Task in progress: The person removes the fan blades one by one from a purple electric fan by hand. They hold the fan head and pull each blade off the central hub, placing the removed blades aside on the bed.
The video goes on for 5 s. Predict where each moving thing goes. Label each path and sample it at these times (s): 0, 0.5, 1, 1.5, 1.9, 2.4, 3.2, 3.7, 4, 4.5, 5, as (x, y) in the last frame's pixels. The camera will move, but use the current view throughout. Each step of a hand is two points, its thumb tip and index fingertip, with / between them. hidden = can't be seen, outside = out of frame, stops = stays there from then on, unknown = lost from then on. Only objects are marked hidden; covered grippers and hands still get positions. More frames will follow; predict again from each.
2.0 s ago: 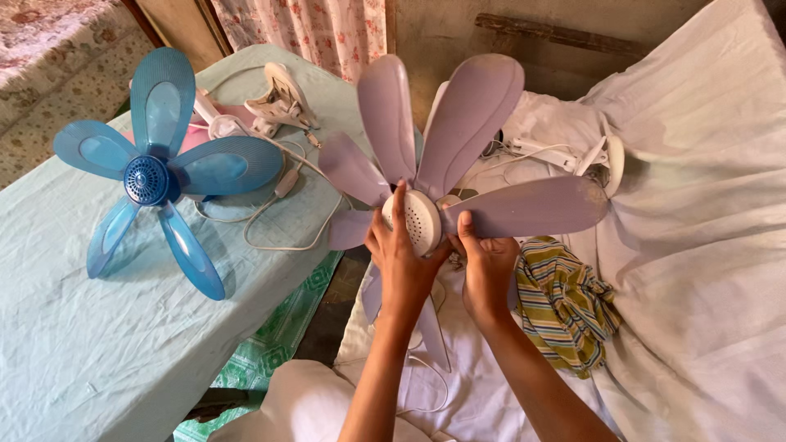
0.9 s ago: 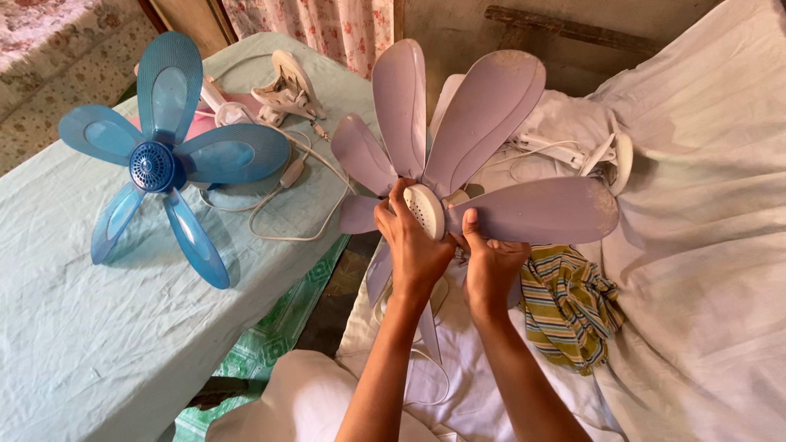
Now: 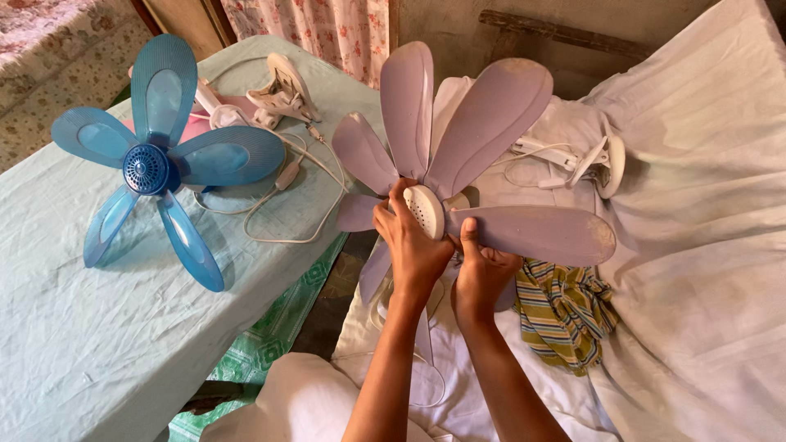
purple electric fan: (422, 214) (420, 213) (424, 214) (428, 216) (429, 215) (424, 214) (422, 221) (426, 218) (434, 217) (442, 227) (457, 231)
purple fan blade: (536, 233) (537, 207) (542, 226) (548, 206) (549, 221) (540, 199) (549, 230) (546, 197) (551, 183) (512, 269) (551, 296)
left hand: (450, 234)/(404, 180) (450, 228)/(402, 179) (456, 229)/(406, 181) (472, 221)/(409, 183) (461, 228)/(407, 184) (457, 228)/(404, 183) (459, 216)/(405, 188) (462, 244)/(408, 185) (468, 247)/(417, 183) (477, 237)/(435, 175) (486, 280)/(474, 195)
right hand: (471, 221)/(474, 225) (467, 209)/(474, 214) (477, 215)/(479, 264) (480, 205)/(479, 223) (484, 211)/(477, 258) (479, 201)/(480, 212) (453, 217)/(457, 216) (463, 211)/(465, 212) (435, 282)/(441, 259) (490, 270)/(489, 250) (523, 234)/(502, 214)

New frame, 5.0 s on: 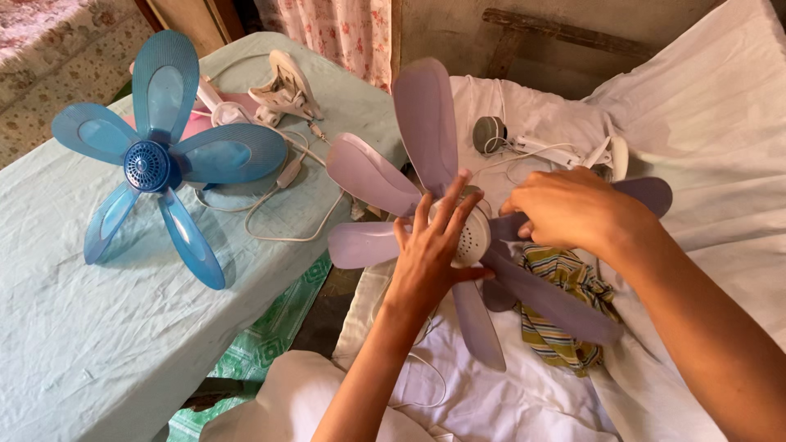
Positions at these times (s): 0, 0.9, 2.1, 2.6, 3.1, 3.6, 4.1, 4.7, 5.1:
purple electric fan: (459, 233) (451, 232) (445, 228) (447, 232) (444, 229) (444, 229) (449, 230) (452, 223) (444, 222)
purple fan blade: (553, 298) (536, 302) (539, 298) (549, 300) (540, 308) (534, 313) (558, 296) (570, 264) (564, 267)
left hand: (487, 282)/(477, 197) (462, 269)/(476, 207) (458, 262)/(460, 193) (462, 267)/(458, 198) (459, 264)/(454, 193) (459, 263)/(459, 194) (466, 261)/(462, 199) (473, 260)/(466, 187) (462, 253)/(458, 189)
right hand: (525, 237)/(504, 216) (493, 232)/(488, 217) (542, 212)/(558, 202) (496, 214)/(494, 217) (487, 215)/(486, 215) (491, 219)/(492, 218) (497, 199)/(496, 210) (494, 236)/(489, 242) (498, 239)/(497, 240)

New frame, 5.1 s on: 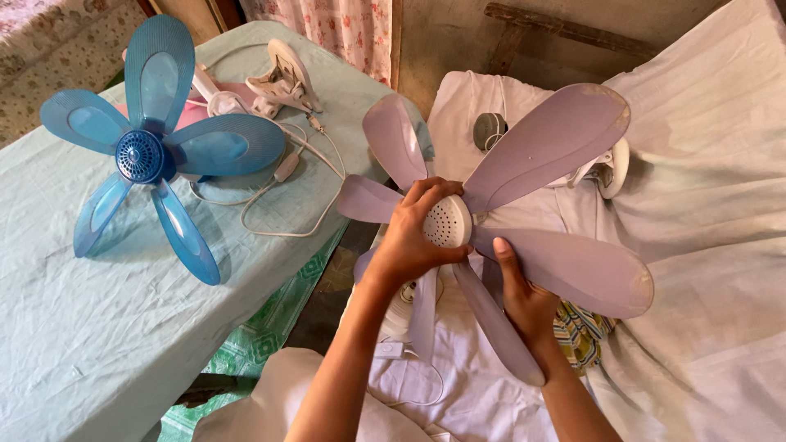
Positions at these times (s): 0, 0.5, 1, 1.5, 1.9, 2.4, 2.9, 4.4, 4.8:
purple electric fan: (446, 222) (446, 221) (444, 221) (441, 223) (459, 237) (491, 255) (473, 234) (429, 195) (424, 202)
purple fan blade: (567, 270) (572, 268) (560, 256) (560, 274) (542, 282) (590, 330) (636, 198) (603, 245) (575, 268)
left hand: (465, 255)/(461, 189) (467, 250)/(459, 190) (464, 253)/(459, 192) (470, 257)/(411, 185) (474, 281)/(445, 200) (464, 279)/(514, 235) (478, 267)/(466, 196) (425, 225)/(440, 169) (426, 235)/(437, 177)
right hand: (501, 241)/(499, 241) (507, 243)/(512, 238) (508, 241)/(509, 236) (502, 264)/(497, 257) (505, 326)/(486, 309) (569, 259)/(587, 200) (510, 223)/(523, 211) (492, 223)/(503, 219) (494, 236)/(500, 240)

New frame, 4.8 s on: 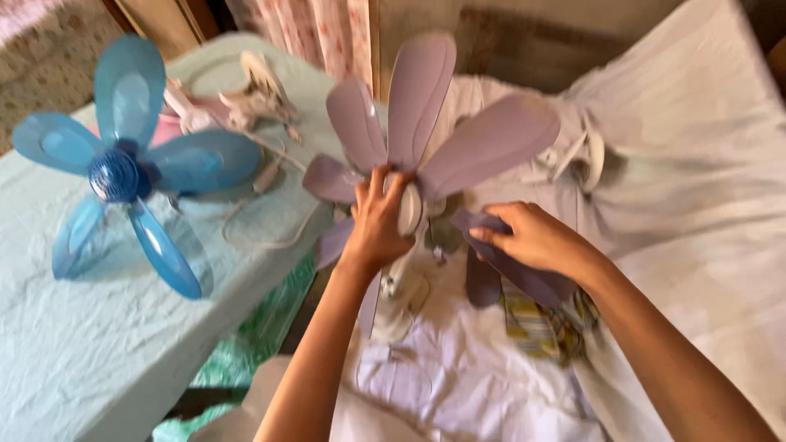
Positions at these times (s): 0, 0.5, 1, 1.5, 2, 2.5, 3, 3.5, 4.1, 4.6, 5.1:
purple electric fan: (403, 204) (431, 205) (436, 207) (432, 208) (429, 210) (445, 215) (435, 212) (437, 213) (436, 203) (423, 202) (413, 199)
purple fan blade: (518, 263) (512, 280) (496, 279) (491, 276) (482, 292) stops
left hand: (407, 236)/(413, 178) (445, 239)/(451, 178) (447, 244)/(455, 181) (448, 246)/(454, 180) (441, 250)/(446, 184) (444, 254)/(474, 197) (431, 249)/(464, 200) (438, 256)/(468, 204) (443, 258)/(468, 208) (435, 242)/(453, 180) (418, 234)/(434, 181)
right hand: (471, 234)/(478, 238) (492, 261)/(493, 253) (499, 245)/(503, 228) (487, 275)/(495, 269) (514, 221)/(534, 215) (481, 243)/(491, 212) (463, 233)/(475, 206) (473, 240)/(500, 233) (462, 239)/(480, 243) (443, 242)/(462, 250) (436, 238)/(452, 238)

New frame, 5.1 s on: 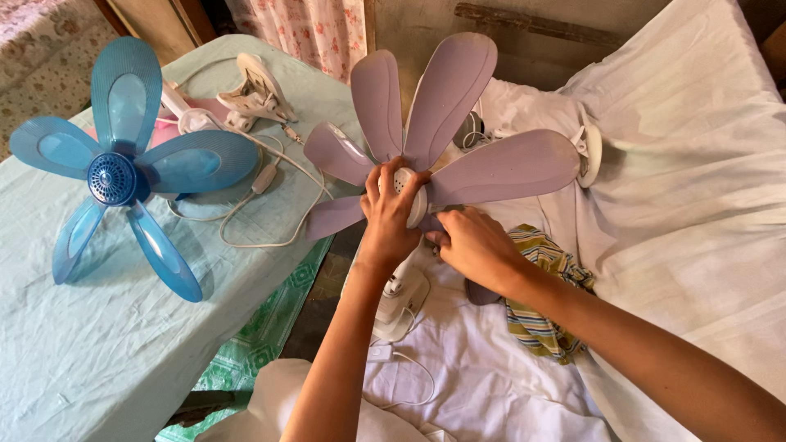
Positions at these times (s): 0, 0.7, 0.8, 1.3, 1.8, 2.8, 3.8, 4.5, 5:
left hand: (413, 232)/(428, 179) (421, 233)/(433, 179) (420, 234)/(434, 178) (425, 229)/(436, 175) (442, 236)/(444, 175) (434, 224)/(437, 168) (437, 227)/(443, 172) (417, 236)/(430, 166) (406, 227)/(438, 187)
right hand: (431, 235)/(447, 235) (433, 236)/(450, 238) (433, 236)/(452, 239) (437, 235)/(456, 242) (445, 230)/(462, 242) (446, 225)/(460, 236) (449, 229)/(465, 242) (468, 206)/(464, 177) (448, 252)/(455, 245)

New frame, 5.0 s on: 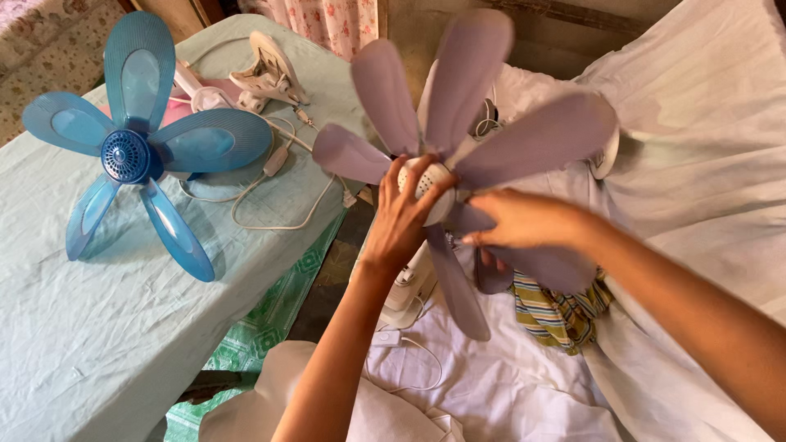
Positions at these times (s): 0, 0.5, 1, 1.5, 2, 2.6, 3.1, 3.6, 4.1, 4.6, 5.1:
purple electric fan: (429, 190) (436, 195) (439, 195) (440, 191) (430, 197) (445, 205) (443, 200) (445, 200) (422, 196) (428, 193) (429, 198)
left hand: (420, 215)/(456, 175) (435, 211)/(463, 182) (425, 221)/(465, 181) (437, 229)/(458, 169) (432, 196)/(433, 199) (447, 199)/(436, 198) (440, 191)/(433, 192) (442, 188)/(435, 189) (419, 183)/(421, 181) (426, 185)/(424, 183) (425, 186)/(437, 187)
right hand: (464, 241)/(470, 234) (468, 240)/(475, 233) (486, 236)/(485, 213) (463, 252)/(460, 246) (450, 241)/(449, 246) (469, 249)/(462, 253) (466, 244)/(464, 267) (464, 242)/(469, 269) (443, 238)/(446, 255) (451, 243)/(450, 251) (452, 243)/(453, 262)

